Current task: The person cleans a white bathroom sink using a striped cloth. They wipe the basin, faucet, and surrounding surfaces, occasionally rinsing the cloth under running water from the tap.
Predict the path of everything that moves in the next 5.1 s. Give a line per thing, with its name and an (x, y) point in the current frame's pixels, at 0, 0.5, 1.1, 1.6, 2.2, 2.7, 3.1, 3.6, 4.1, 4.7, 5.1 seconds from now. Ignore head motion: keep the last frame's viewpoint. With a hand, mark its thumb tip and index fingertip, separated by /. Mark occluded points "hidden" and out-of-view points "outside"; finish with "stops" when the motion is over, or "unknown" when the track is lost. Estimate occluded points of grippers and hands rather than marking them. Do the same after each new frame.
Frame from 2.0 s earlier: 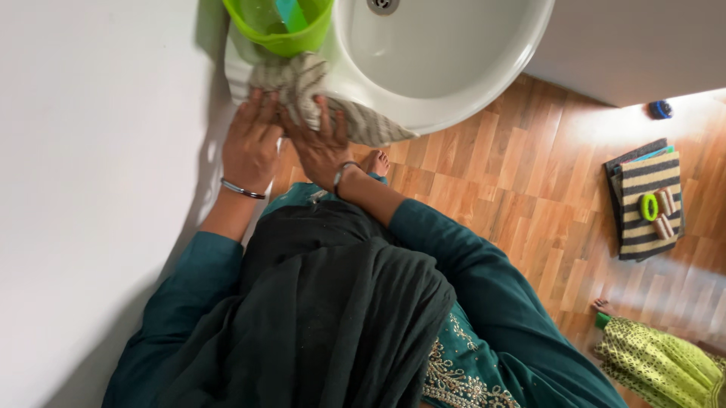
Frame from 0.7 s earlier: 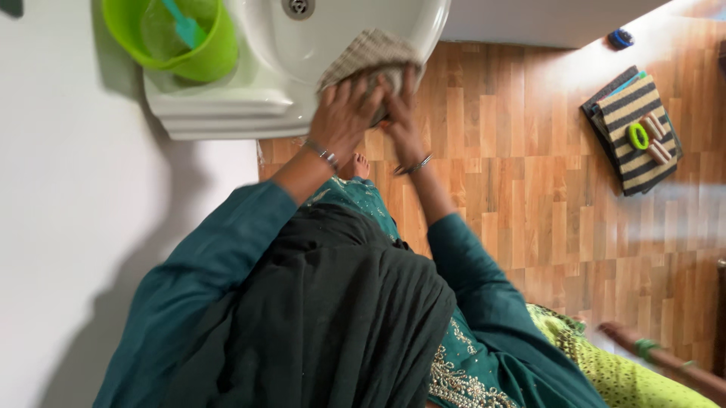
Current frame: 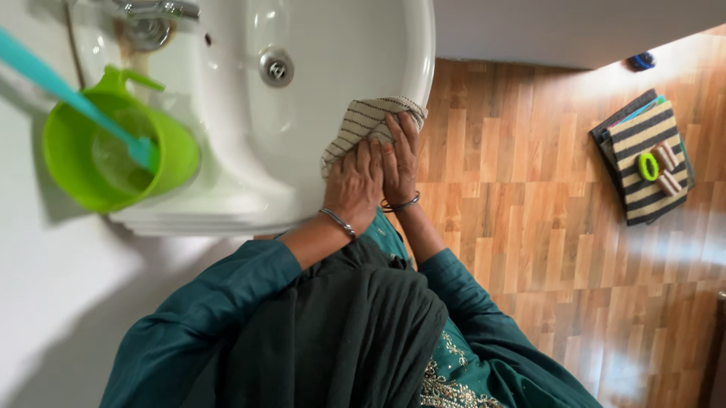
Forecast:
beige striped cloth: (369, 128) outside outside outside outside outside outside outside (388, 61) (311, 98) (221, 104)
left hand: (378, 177)/(374, 136) (436, 67)/outside outside outside outside outside outside outside (400, 120)/(410, 71) (302, 157)/(311, 141) (233, 152)/(234, 133)
right hand: (387, 143)/(390, 116) outside outside outside outside outside outside outside (401, 85)/(417, 65) (318, 150)/(315, 116) (265, 142)/(234, 120)

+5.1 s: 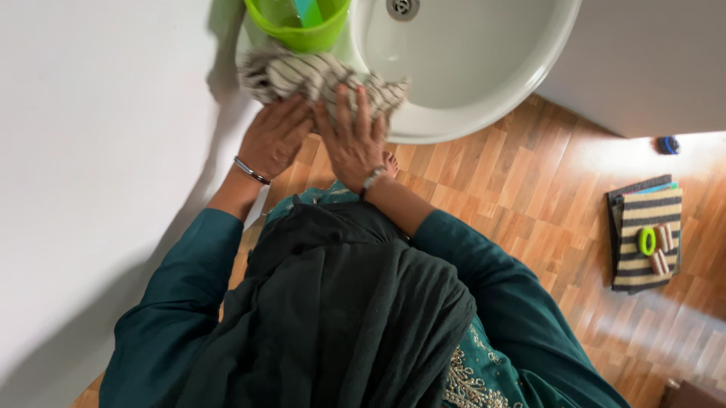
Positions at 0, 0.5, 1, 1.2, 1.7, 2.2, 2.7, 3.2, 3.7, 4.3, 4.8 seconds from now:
beige striped cloth: (312, 79) (367, 121) (400, 123) (361, 135) outside outside (399, 19) (418, 131) outside outside (454, 86)
left hand: (301, 133)/(313, 114) (353, 165)/(360, 155) (389, 151)/(381, 125) (350, 113)/(341, 89) outside outside (408, 58)/(404, 22) (428, 142)/(422, 126) (446, 12)/outside outside (441, 135)/(460, 85)
right hand: (336, 135)/(318, 102) (386, 161)/(371, 135) (391, 151)/(391, 128) (350, 113)/(346, 94) outside outside (419, 41)/(411, 3) (439, 130)/(432, 118) outside outside (459, 104)/(484, 78)

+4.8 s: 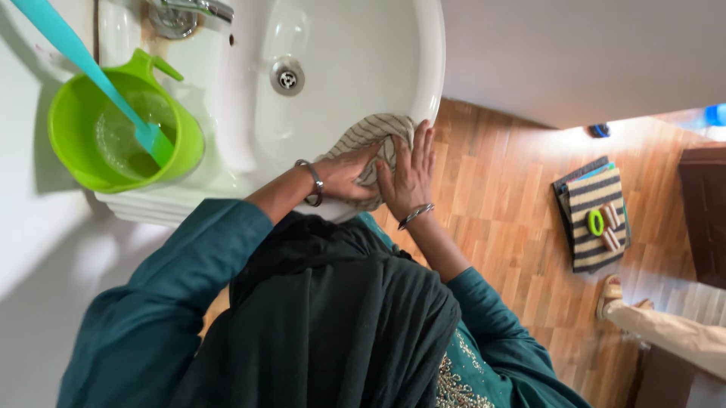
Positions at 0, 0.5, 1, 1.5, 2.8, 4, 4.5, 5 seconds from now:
beige striped cloth: (372, 145) (405, 114) outside outside outside (388, 67) (362, 148) (297, 167)
left hand: (374, 193)/(380, 140) (412, 175)/(429, 124) (431, 5)/outside outside outside (413, 133)/(406, 122) (375, 219)/(393, 178) (303, 215)/(316, 206)
right hand: (382, 162)/(398, 132) (430, 149)/(438, 126) outside outside outside (438, 67)/(423, 53) (387, 168)/(414, 141) (307, 182)/(305, 178)

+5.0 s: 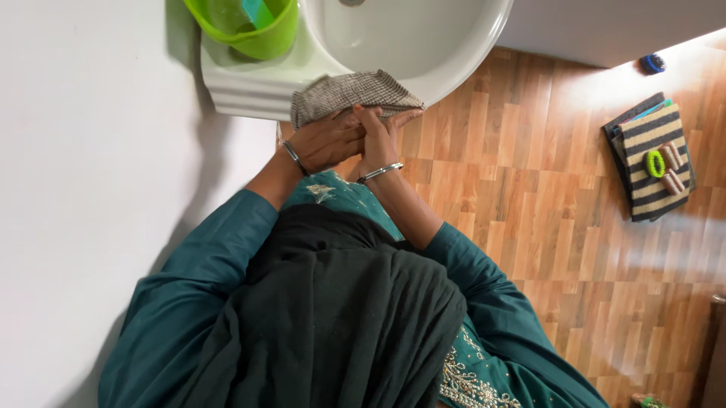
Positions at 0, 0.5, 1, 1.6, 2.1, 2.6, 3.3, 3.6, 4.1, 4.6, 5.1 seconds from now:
beige striped cloth: (352, 96) (249, 84) (307, 98) (404, 93) (370, 87) (367, 108) (334, 104) (314, 67) outside outside outside
left hand: (356, 148)/(370, 139) (288, 113)/(273, 90) (337, 142)/(334, 109) (435, 94)/(422, 79) (392, 101)/(384, 66) (385, 97)/(380, 83) (307, 117)/(300, 107) (288, 44)/(279, 17) outside outside (237, 5)/outside
right hand: (362, 113)/(358, 110) (257, 136)/(292, 94) (337, 139)/(339, 122) (443, 66)/(443, 64) (383, 125)/(400, 87) (384, 86)/(393, 100) (340, 129)/(329, 126) (292, 99)/(280, 85) outside outside outside

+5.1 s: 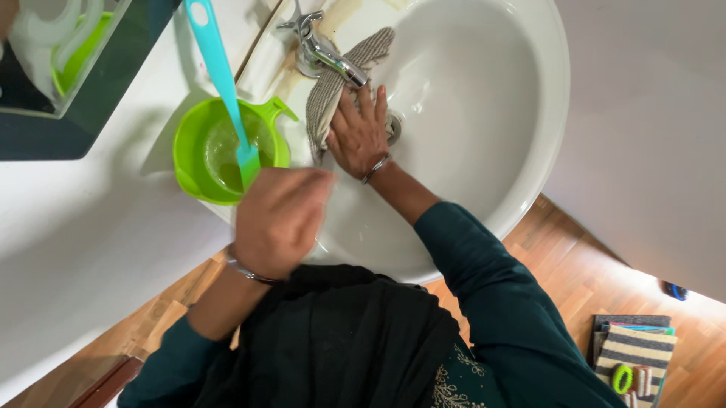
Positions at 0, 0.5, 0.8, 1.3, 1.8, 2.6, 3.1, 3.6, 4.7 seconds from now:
beige striped cloth: (338, 91) (295, 96) (317, 142) (302, 219) (334, 239) (415, 73) (383, 170) (438, 262) (530, 217)
green plastic mug with teal brush: (230, 150) (229, 142) (231, 126) (228, 130) (243, 147) (254, 139) stops
left hand: (326, 201)/(329, 177) (224, 211)/(233, 192) (213, 206)/(221, 191) (225, 213)/(233, 201) (255, 228)/(261, 214) (370, 216)/(386, 204) (363, 230)/(369, 223) (469, 287)/(464, 242) (516, 267)/(528, 220)
right hand: (329, 132)/(328, 100) (272, 132)/(268, 106) (243, 177)/(238, 140) (294, 275)/(286, 247) (346, 283)/(344, 260) (423, 68)/(437, 39) (371, 216)/(369, 184) (443, 291)/(451, 269) (484, 238)/(525, 221)

